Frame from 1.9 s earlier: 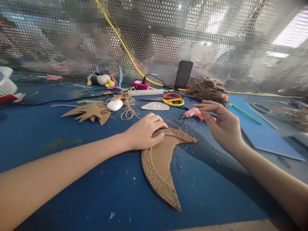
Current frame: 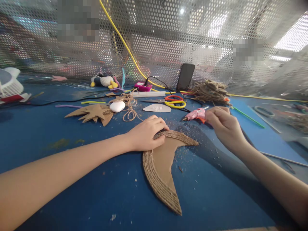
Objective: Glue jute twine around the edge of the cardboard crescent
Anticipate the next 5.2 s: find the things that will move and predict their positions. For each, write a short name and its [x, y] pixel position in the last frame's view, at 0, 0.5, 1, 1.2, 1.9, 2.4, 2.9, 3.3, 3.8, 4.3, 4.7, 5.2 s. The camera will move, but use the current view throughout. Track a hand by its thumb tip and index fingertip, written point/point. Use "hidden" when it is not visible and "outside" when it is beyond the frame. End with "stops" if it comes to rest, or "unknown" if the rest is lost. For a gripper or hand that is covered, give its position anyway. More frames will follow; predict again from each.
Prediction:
cardboard crescent edged with jute twine: [159, 163] [153, 167] [153, 167] [153, 168] [149, 170] [141, 171] [139, 173] [135, 176] [131, 175] stops
left hand: [163, 136]/[169, 133] [160, 139]/[166, 136] [161, 140]/[167, 136] [160, 140]/[167, 136] [159, 140]/[167, 137] [157, 142]/[164, 140] [162, 143]/[167, 139] [165, 157]/[168, 145] [164, 154]/[164, 146] stops
right hand: [206, 114]/[206, 123] [189, 131]/[183, 130] [184, 129]/[183, 131] [189, 129]/[184, 131] [189, 127]/[186, 129] [190, 138]/[190, 135] [189, 140]/[187, 142] [189, 137]/[187, 138] [190, 140]/[188, 141] [190, 138]/[187, 139] [190, 140]/[187, 142] [187, 139]/[185, 138]

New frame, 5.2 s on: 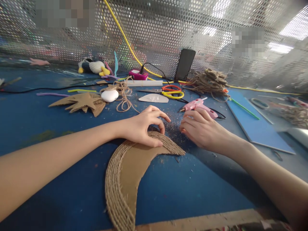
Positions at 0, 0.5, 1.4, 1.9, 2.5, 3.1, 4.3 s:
right hand: [184, 131]/[182, 129] [188, 132]/[186, 134] [186, 137]/[183, 136] [185, 138]/[183, 140] [185, 135]/[183, 138] [183, 130]/[182, 130] [185, 122]/[182, 124]

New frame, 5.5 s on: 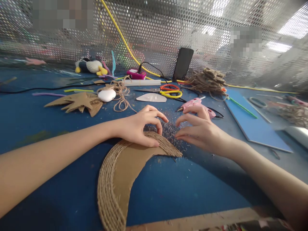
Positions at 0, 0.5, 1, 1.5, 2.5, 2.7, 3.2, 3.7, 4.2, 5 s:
right hand: [181, 135]/[177, 138] [181, 136]/[176, 135] [179, 136]/[174, 136] [186, 138]/[183, 139] [187, 150]/[188, 154] [185, 148]/[186, 151] [192, 145]/[191, 149] [187, 137]/[187, 139] [192, 120]/[185, 121] [185, 126]/[183, 128]

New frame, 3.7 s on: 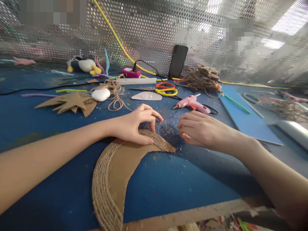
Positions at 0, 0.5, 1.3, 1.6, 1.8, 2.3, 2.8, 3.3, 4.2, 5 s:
cardboard crescent edged with jute twine: [114, 166] [114, 166] [116, 166] [116, 166] [117, 166] [118, 167] [118, 167] [118, 166] [119, 162] [119, 162]
right hand: [182, 134]/[182, 136] [186, 117]/[179, 119] [180, 123]/[179, 125] [179, 122]/[174, 120] [177, 126]/[174, 127] [176, 122]/[174, 123] [182, 109]/[179, 110] [187, 109]/[187, 105] [202, 91]/[197, 105] [196, 106]/[190, 110]

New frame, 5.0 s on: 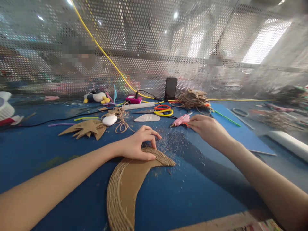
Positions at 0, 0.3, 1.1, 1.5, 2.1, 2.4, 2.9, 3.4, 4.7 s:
cardboard crescent edged with jute twine: [126, 179] [128, 179] [132, 178] [134, 177] [130, 177] [128, 177] [129, 176] [130, 175] [133, 177]
pink hot glue gun: [183, 119] [183, 119] [183, 119] [183, 119] [184, 120] [188, 115] [189, 111] [193, 128] [189, 136]
right hand: [189, 124]/[185, 128] [190, 127]/[192, 132] [163, 117]/[162, 117] [155, 113]/[149, 112] [184, 124]/[190, 127] [188, 121]/[192, 120] [197, 114]/[191, 110] [195, 129]/[197, 126] [173, 125]/[177, 126]

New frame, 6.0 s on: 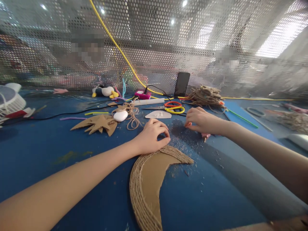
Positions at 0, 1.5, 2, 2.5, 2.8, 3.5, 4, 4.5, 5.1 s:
right hand: [186, 126]/[188, 129] [187, 127]/[187, 129] [187, 126]/[187, 129] [185, 127]/[186, 128] [184, 124]/[186, 126] [184, 121]/[186, 122] [174, 109]/[176, 113] [168, 111]/[165, 110] [165, 110]/[162, 112]

